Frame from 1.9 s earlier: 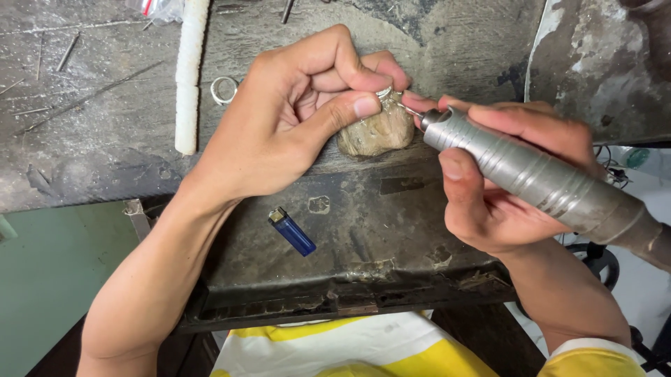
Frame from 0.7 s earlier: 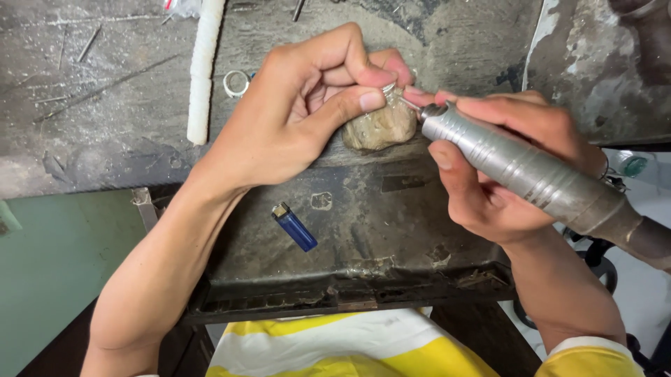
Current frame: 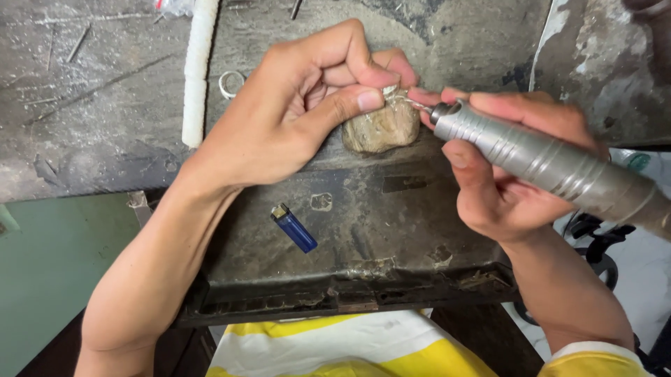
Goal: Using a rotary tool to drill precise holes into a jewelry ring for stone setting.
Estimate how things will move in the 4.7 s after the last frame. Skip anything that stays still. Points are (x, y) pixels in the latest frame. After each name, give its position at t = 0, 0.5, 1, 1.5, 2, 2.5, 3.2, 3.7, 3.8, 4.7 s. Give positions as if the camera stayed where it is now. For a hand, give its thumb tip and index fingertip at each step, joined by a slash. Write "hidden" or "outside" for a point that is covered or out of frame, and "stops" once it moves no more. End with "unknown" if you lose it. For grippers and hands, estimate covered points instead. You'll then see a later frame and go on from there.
silver rotary tool handpiece: (545, 160) (548, 159) (540, 163) (545, 175) (562, 161) (546, 155) (557, 154) (578, 134) (578, 134) (551, 138)
silver ring: (391, 91) (391, 93) (390, 94) (389, 93) (387, 88) (389, 74) (387, 77) (376, 86) (374, 86) (327, 95)
white wax stick: (196, 65) (196, 65) (196, 65) (196, 65) (196, 65) (196, 65) (196, 65) (196, 65) (196, 65) (196, 48)
left hand: (383, 94)/(369, 99) (386, 97)/(372, 102) (387, 97)/(368, 105) (387, 95)/(379, 100) (383, 87)/(393, 76) (382, 74)/(404, 61) (381, 78)/(402, 62) (383, 109)/(393, 48) (380, 108)/(392, 50) (202, 69)/(186, 58)
right hand: (454, 144)/(497, 103) (442, 141)/(478, 93) (436, 146)/(475, 98) (438, 154)/(480, 105) (472, 143)/(515, 94) (457, 137)/(493, 91) (478, 138)/(514, 90) (510, 123)/(534, 79) (510, 120)/(531, 79) (482, 134)/(504, 93)

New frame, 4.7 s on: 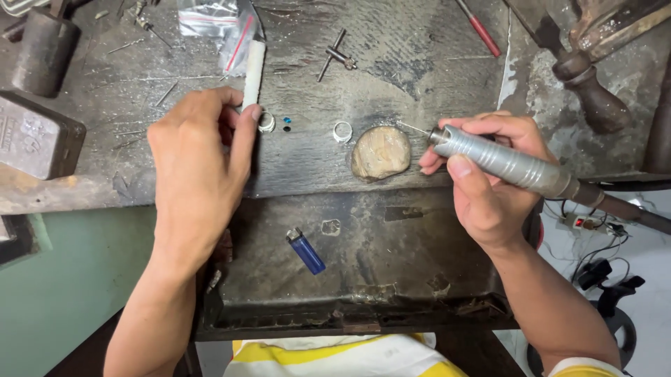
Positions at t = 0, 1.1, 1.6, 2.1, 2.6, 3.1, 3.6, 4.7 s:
silver rotary tool handpiece: (505, 162) (527, 187) (546, 152) (518, 173) (507, 175) (492, 195) (490, 196) (499, 187)
silver ring: (342, 131) (342, 131) (365, 122) (390, 132) stops
white wax stick: (252, 96) (274, 131) (228, 110) stops
left hand: (253, 110)/(242, 103) (273, 154)/(271, 148) (361, 129)/(380, 95) (382, 134)/(395, 129) (389, 132)/(387, 133) (386, 129)/(374, 138) (387, 129)/(371, 137) (387, 132)/(378, 135)
right hand: (456, 159)/(471, 131) (486, 183)/(488, 160) (498, 148)/(527, 120) (465, 161)/(492, 141) (450, 162)/(482, 140) (422, 175)/(444, 145) (420, 176)/(447, 144) (434, 172)/(459, 143)

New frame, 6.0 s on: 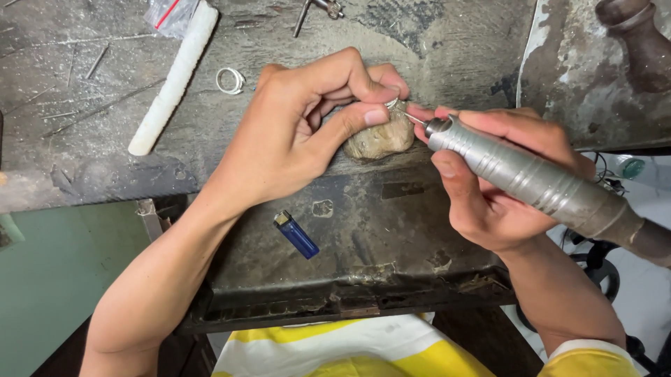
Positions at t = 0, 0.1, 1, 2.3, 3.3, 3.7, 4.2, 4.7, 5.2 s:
silver rotary tool handpiece: (526, 179) (523, 180) (567, 169) (534, 149) (553, 129) (553, 130) (548, 132) stops
silver ring: (393, 104) (394, 105) (395, 89) (380, 84) (389, 89) (390, 90) (388, 97) stops
left hand: (390, 108)/(362, 114) (390, 109)/(365, 117) (386, 87)/(408, 79) (380, 48)/(380, 67) (394, 105)/(379, 78) (396, 116)/(378, 79) (395, 132)/(371, 92) (400, 131)/(369, 96) (401, 132)/(370, 96)
right hand: (441, 153)/(471, 117) (434, 154)/(465, 118) (480, 149)/(526, 106) (476, 139)/(502, 95) (506, 124)/(518, 82) (503, 126)/(517, 82) (497, 130)/(513, 86) stops

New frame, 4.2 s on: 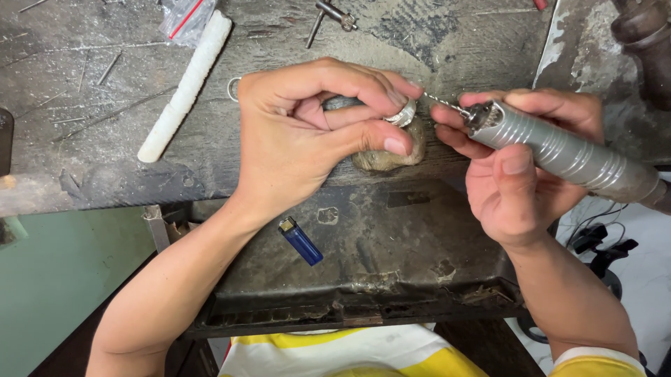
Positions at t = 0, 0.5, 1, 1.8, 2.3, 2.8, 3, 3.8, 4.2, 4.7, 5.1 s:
silver rotary tool handpiece: (562, 152) (560, 153) (560, 153) (565, 150) (579, 125) (585, 121) (585, 119) (575, 122) (529, 199) (488, 221) (561, 159)
silver ring: (402, 114) (399, 116) (400, 118) (389, 95) (404, 99) (398, 100) (373, 119) (328, 139) stops
white wax stick: (188, 88) (188, 88) (188, 88) (188, 88) (188, 88) (188, 88) (188, 88) (184, 95) (282, 157) (335, 187) (150, 89)
left hand: (407, 149)/(385, 109) (412, 147)/(382, 112) (413, 148)/(383, 112) (409, 121)/(408, 68) (401, 115)/(408, 80) (400, 118)/(392, 104) (386, 143)/(371, 130) (194, 106)/(158, 88) (265, 183)/(268, 151) (313, 208)/(328, 179) (149, 115)/(135, 94)
right hand: (510, 147)/(526, 103) (509, 147)/(525, 103) (508, 148)/(525, 102) (510, 144)/(527, 101) (530, 118)/(552, 79) (540, 120)/(548, 80) (540, 119)/(548, 80) (530, 123)/(539, 86) (479, 204)/(498, 163) (439, 231)/(456, 183) (522, 166)/(531, 124)

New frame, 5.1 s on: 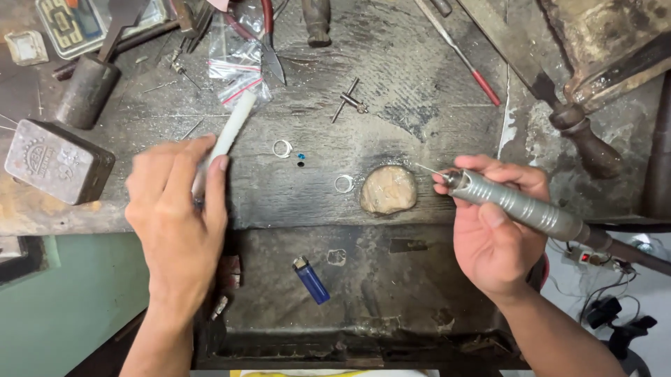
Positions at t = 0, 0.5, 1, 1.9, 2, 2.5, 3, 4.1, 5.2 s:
silver rotary tool handpiece: (516, 204) (522, 177) (516, 185) (526, 188) (524, 189) (521, 189) (522, 196) (516, 211) (515, 198)
silver ring: (344, 183) (371, 166) (396, 168) (391, 153) (385, 147) (393, 157) (399, 168) (395, 165) (404, 168)
white wax stick: (225, 141) (243, 155) stops
left hand: (222, 158)/(216, 144) (372, 174)/(380, 147) (390, 173)/(404, 163) (387, 156)/(401, 142) (392, 164)/(399, 133) (389, 166)/(393, 146) (394, 171)/(403, 158) (399, 168)/(404, 164) (399, 173)/(385, 171)
right hand: (488, 209)/(493, 179) (515, 177)/(508, 149) (501, 185)/(504, 167) (508, 186)/(520, 168) (506, 188)/(516, 171) (502, 188)/(513, 171) (498, 190)/(512, 175) (492, 204)/(521, 187) (491, 185)/(519, 171)

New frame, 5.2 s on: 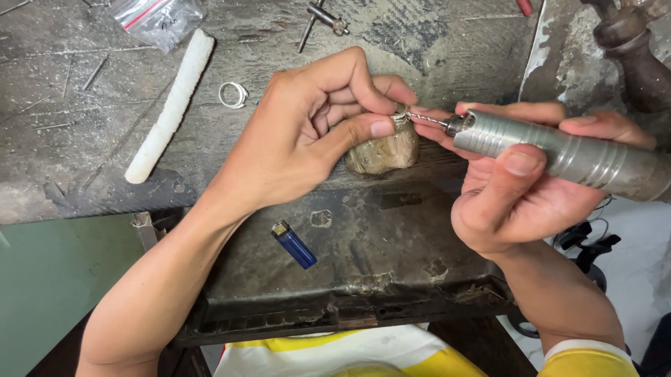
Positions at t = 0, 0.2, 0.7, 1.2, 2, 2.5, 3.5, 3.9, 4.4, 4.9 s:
silver rotary tool handpiece: (561, 155) (563, 154) (564, 154) (555, 162) (550, 167) (550, 164) (548, 161) (563, 155) (553, 164) (542, 182)
right hand: (527, 138)/(568, 116) (525, 137)/(568, 115) (525, 140)/(569, 114) (508, 140)/(523, 117) (499, 149)/(523, 115) (496, 148)/(525, 115) (487, 141)/(525, 111) (511, 141)/(536, 110) (495, 146)/(530, 116) (465, 152)/(514, 127)

